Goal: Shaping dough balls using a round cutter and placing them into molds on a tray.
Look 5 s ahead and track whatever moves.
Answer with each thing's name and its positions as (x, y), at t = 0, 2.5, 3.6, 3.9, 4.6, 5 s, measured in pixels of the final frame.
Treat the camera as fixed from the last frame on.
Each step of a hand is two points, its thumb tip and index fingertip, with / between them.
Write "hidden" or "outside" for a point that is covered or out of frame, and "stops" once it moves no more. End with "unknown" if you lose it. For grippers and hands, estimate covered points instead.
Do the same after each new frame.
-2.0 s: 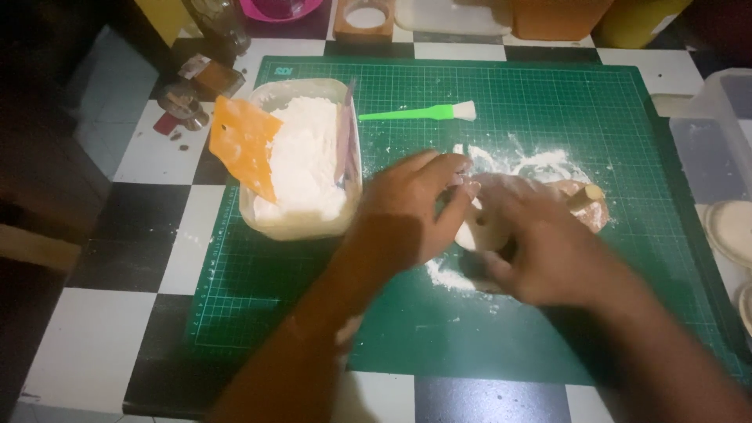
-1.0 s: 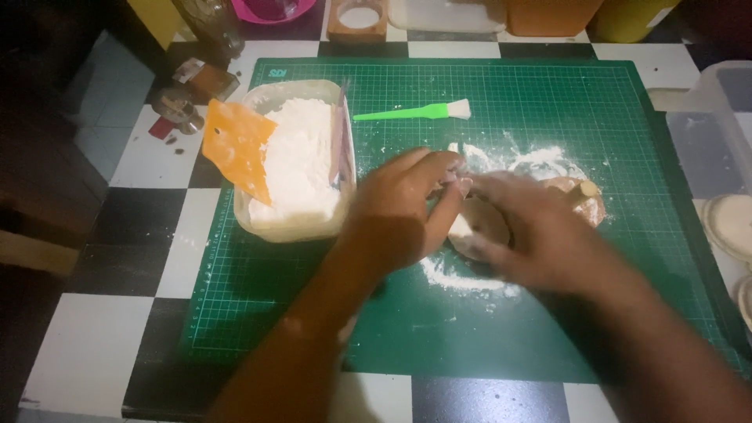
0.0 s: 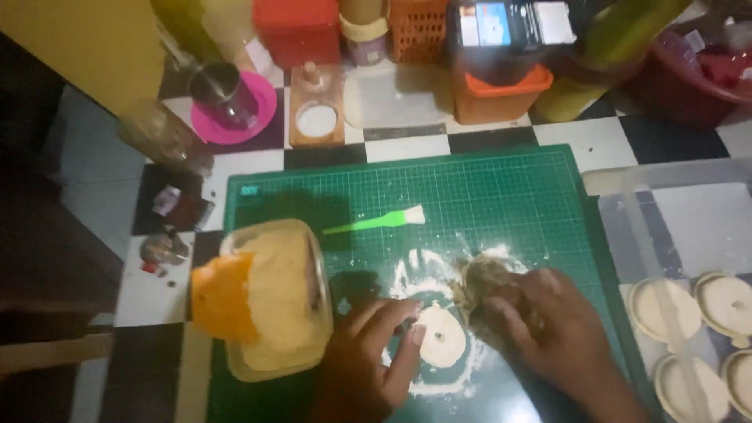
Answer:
flat dough round with center hole: (439, 336) (439, 336) (439, 336) (439, 336) (439, 339) (442, 351)
round yellow plastic mold: hidden outside outside (485, 96) (365, 351) (381, 342)
left hand: (416, 328)/(420, 305) outside outside (447, 105)/(431, 124) (338, 387)/(333, 370) (358, 361)/(352, 350)

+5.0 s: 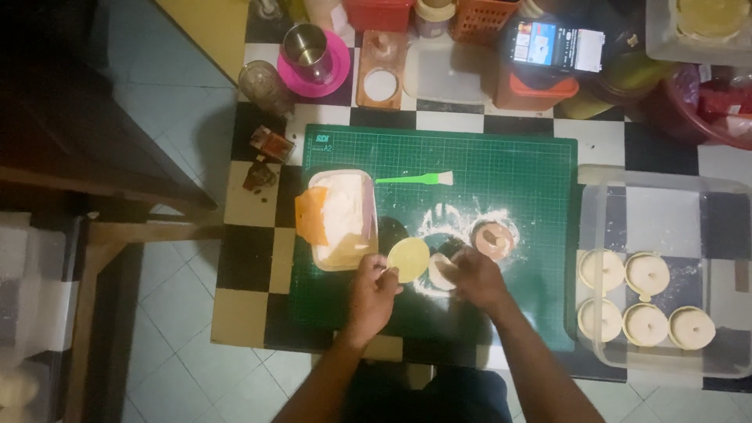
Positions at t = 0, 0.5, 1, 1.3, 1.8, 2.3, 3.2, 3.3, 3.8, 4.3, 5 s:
flat dough round with center hole: (444, 271) (449, 269) (436, 273) (436, 274) (442, 277) (466, 277) outside outside (693, 262) (693, 272) (712, 279)
round yellow plastic mold: (408, 260) (444, 250) (434, 266) (436, 272) (441, 276) (466, 278) (751, 309) outside (687, 264) (687, 274) (704, 281)
left hand: (393, 268)/(387, 262) (428, 278)/(424, 250) (429, 285)/(422, 250) (430, 279)/(422, 254) (434, 283)/(426, 258) (457, 290)/(453, 262) (742, 310)/(719, 282) outside/(735, 288) (651, 313)/(623, 295) (639, 322)/(622, 305) (671, 326)/(646, 304)
right hand: (440, 266)/(450, 259) (453, 267)/(451, 257) (442, 267)/(440, 253) (445, 267)/(442, 252) (461, 264)/(452, 246) (486, 287)/(489, 273) outside outside (691, 234)/(680, 242) (695, 255)/(691, 253) (713, 263)/(701, 267)

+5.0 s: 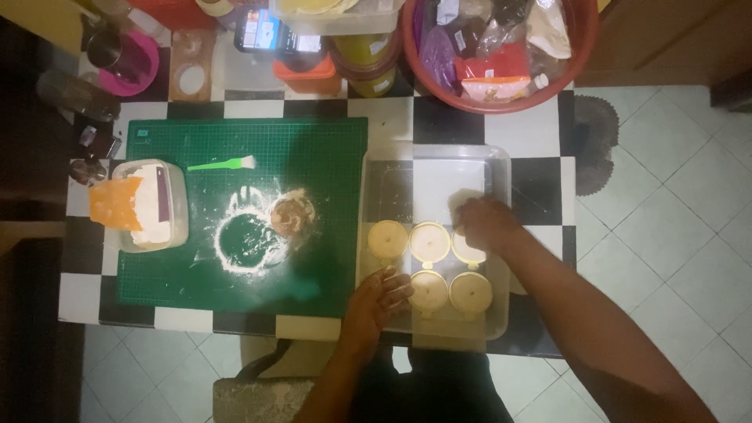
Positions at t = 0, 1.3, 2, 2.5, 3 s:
flat dough round with center hole: (469, 246) (421, 246) (421, 246) hidden hidden
round yellow plastic mold: (469, 248) (422, 250) hidden hidden hidden
left hand: (390, 289)/(393, 271) (326, 275)/(344, 271) (85, 266)/(104, 253) (73, 213)/(84, 205) (148, 232)/(151, 221)
right hand: (472, 231)/(467, 235) (415, 213)/(411, 211) (191, 231)/(200, 233) (138, 204)/(158, 193) (108, 219)/(139, 211)

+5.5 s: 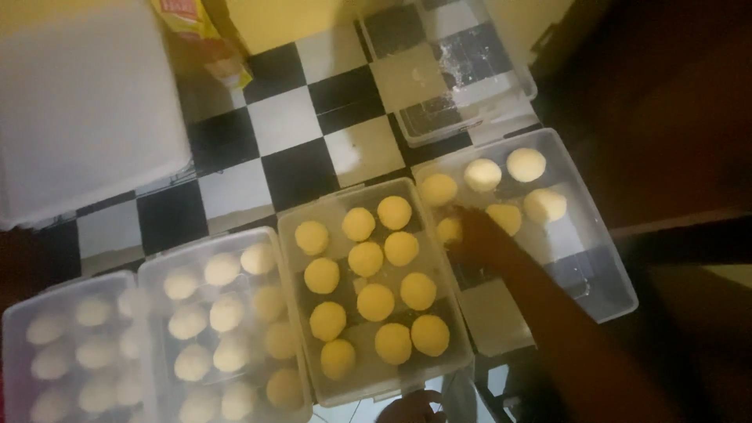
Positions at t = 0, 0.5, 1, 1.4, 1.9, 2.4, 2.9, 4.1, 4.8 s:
dough ball: (449, 230) (461, 250) outside outside outside outside outside outside outside
right hand: (436, 257)/(439, 214) (452, 269)/(451, 239) outside outside outside outside outside outside outside

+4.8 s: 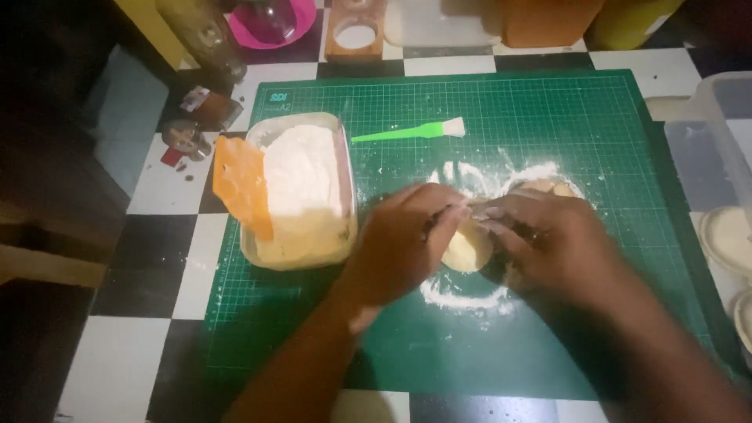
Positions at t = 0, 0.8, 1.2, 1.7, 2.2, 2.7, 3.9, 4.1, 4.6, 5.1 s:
round wooden dough press with peg handle: (548, 193) (542, 205) (524, 220) (527, 208) (476, 243) (465, 248) (463, 256) (459, 260) (465, 252) (468, 256)
left hand: (457, 210)/(460, 200) (476, 238)/(483, 224) (473, 234)/(478, 221) (463, 226)/(463, 218) (453, 210)/(452, 198) (456, 210)/(455, 199) (461, 216)/(459, 204) (456, 213)/(457, 203) (459, 215)/(460, 201) (462, 216)/(460, 208)
right hand: (493, 239)/(476, 217) (535, 210)/(548, 200) (502, 225)/(497, 215) (536, 201)/(543, 171) (467, 233)/(453, 233) (453, 248)/(454, 257) (445, 260)/(441, 251) (444, 261)/(445, 256) (466, 257)/(461, 240) (465, 263)/(462, 258)

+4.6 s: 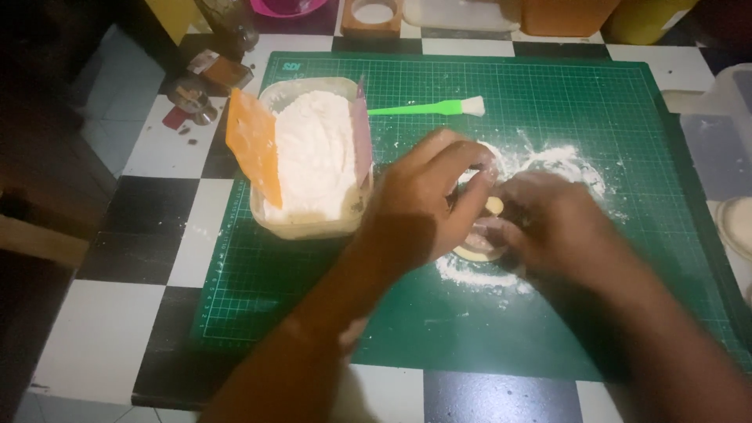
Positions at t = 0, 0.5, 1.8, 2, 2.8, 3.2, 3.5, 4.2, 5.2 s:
left hand: (489, 178)/(491, 162) (491, 179)/(491, 169) (491, 182)/(492, 170) (491, 185)/(492, 170) (495, 188)/(495, 175) (494, 185)/(494, 176) (489, 183)/(490, 175) (493, 188)/(494, 171) (493, 189)/(494, 178)
right hand: (487, 230)/(481, 214) (483, 239)/(480, 234) (491, 243)/(481, 232) (492, 247)/(484, 225) (488, 226)/(487, 234) (476, 234)/(492, 246) (486, 246)/(487, 239) (499, 236)/(490, 222) (487, 230)/(490, 238)

